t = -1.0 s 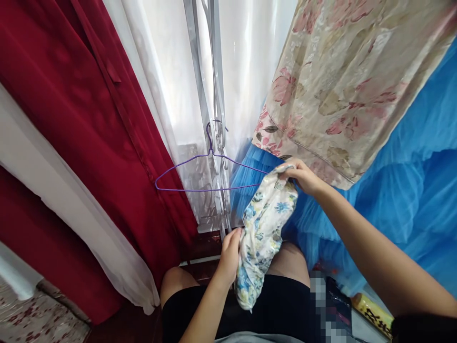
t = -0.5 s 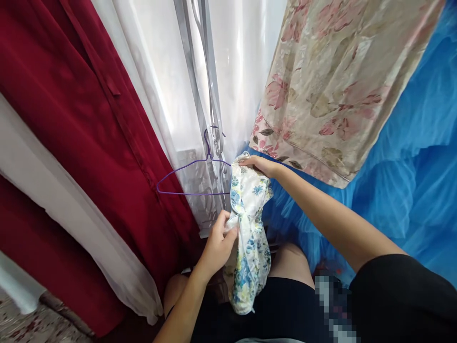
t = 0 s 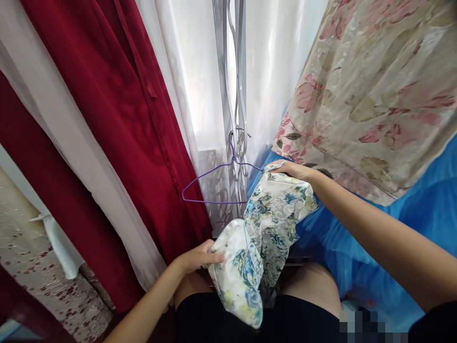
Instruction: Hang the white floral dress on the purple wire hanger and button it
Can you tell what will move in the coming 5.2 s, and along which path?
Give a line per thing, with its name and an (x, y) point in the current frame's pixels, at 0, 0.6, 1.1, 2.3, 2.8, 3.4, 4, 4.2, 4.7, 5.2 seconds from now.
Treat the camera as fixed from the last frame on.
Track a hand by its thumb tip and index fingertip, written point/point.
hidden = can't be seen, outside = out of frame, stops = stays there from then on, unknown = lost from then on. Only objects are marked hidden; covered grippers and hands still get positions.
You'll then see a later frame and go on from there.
white floral dress: (263, 238) (240, 219) (248, 227) (254, 235) (252, 235) (250, 231) (244, 232) (253, 230) (247, 219) (256, 228)
purple wire hanger: (234, 180) (234, 180) (240, 162) (254, 165) (243, 175) (248, 173) (248, 172) (241, 176) stops
left hand: (226, 257)/(223, 261) (196, 171)/(199, 168) (210, 169)/(210, 172) unknown
right hand: (269, 173)/(266, 174) (265, 176)/(260, 179) (306, 164)/(295, 170) (319, 186)/(310, 191) (312, 187)/(309, 198) (255, 245)/(256, 257) (262, 246)/(268, 258) (265, 252)/(270, 265) (271, 214)/(272, 226) (266, 176)/(265, 186)

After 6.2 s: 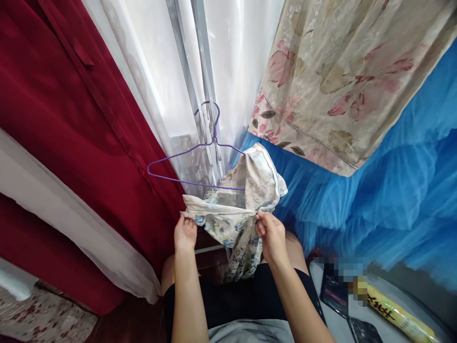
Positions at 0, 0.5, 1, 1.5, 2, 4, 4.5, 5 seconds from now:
white floral dress: (239, 214) (264, 245) (282, 279) (255, 215) (235, 215) hidden hidden (211, 225)
left hand: (185, 212)/(185, 212) (244, 222)/(249, 220) (254, 285)/(244, 287) (220, 256)/(210, 267) (179, 231)/(174, 231) unknown
right hand: (260, 211)/(259, 220) (248, 224)/(232, 231) (299, 287)/(308, 291) (276, 149)/(275, 149) (252, 155)/(247, 151) unknown

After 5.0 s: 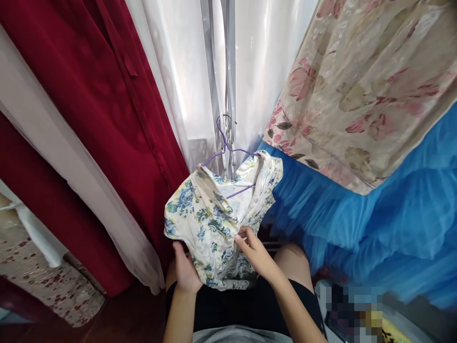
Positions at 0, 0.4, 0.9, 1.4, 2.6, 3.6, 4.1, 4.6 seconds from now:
white floral dress: (220, 224) (219, 222) (222, 218) (225, 214) (225, 214) (245, 225) (250, 249) (273, 271)
left hand: (200, 242)/(214, 231) (210, 242)/(209, 227) (202, 238)/(197, 236) (236, 251)/(235, 259) (212, 152)/(213, 154) (200, 209)/(200, 210) (249, 217)/(249, 210) (246, 276)/(246, 269)
right hand: (237, 236)/(238, 235) (234, 242)/(236, 248) (239, 251)/(242, 260) (242, 240)/(242, 250) (228, 177)/(232, 183) (269, 215)/(268, 223) (253, 229)/(237, 233) (266, 226)/(272, 236)

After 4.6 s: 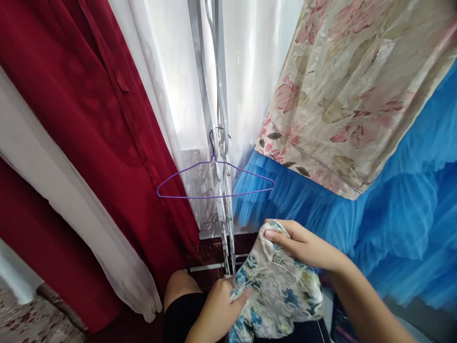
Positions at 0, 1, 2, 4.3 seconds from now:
white floral dress: (275, 286) (230, 232) (225, 220) (234, 236)
purple wire hanger: (215, 178) (215, 178) (215, 178) (229, 176)
left hand: (247, 293)/(246, 285) (179, 228)/(182, 233) (187, 175)/(185, 172) (190, 242)/(191, 236)
right hand: (265, 238)/(271, 248) (243, 172)/(242, 173) (273, 178)/(270, 185) (306, 200)/(312, 199)

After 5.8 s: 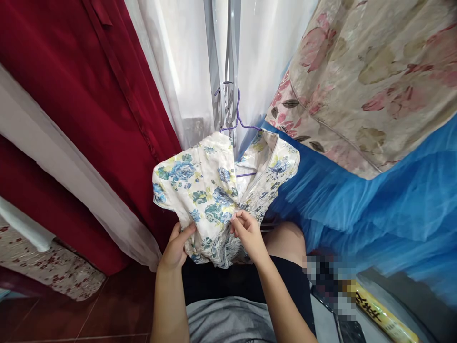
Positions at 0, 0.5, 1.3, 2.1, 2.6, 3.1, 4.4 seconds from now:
white floral dress: (223, 200) (223, 201) (238, 192) (240, 197) (231, 189) (245, 197) (251, 254)
right hand: (231, 217)/(234, 222) (231, 217)/(233, 225) (228, 215)/(234, 225) (243, 151)/(244, 162) (240, 179)/(244, 187) (258, 190)/(258, 196) (270, 249)/(257, 247)

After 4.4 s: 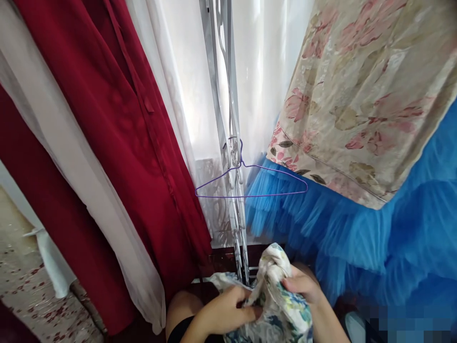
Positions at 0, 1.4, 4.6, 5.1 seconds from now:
white floral dress: (271, 300) (234, 239) (230, 243) (229, 239)
purple wire hanger: (246, 180) (246, 180) (236, 182) (234, 183)
left hand: (257, 303)/(258, 305) (219, 195)/(218, 196) (234, 270)/(243, 270) (218, 273)/(205, 263)
right hand: (289, 291)/(277, 290) (253, 210)/(248, 212) (265, 272)/(262, 282) (253, 247)/(259, 264)

